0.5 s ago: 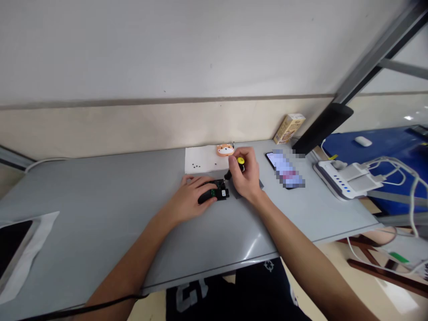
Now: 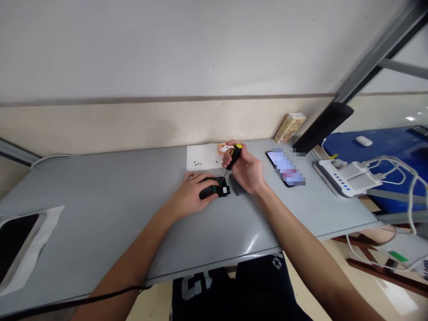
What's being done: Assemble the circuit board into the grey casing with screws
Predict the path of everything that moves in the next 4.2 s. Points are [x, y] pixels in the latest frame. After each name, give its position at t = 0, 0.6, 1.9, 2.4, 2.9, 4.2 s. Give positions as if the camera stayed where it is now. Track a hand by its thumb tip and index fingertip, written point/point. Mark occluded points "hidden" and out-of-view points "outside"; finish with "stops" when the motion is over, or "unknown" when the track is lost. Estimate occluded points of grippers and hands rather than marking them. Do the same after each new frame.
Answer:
black and yellow screwdriver: [233, 159] [230, 159] [232, 163] [239, 156] [255, 149] [252, 159]
left hand: [216, 193]/[219, 188] [218, 197]/[218, 190] [218, 197]/[218, 189] [218, 186]/[218, 186] [216, 161]/[213, 164] [218, 192]/[217, 172]
right hand: [248, 142]/[228, 148] [243, 142]/[227, 149] [244, 143]/[231, 162] [248, 141]/[241, 155] [269, 135]/[260, 143] [246, 167]/[242, 161]

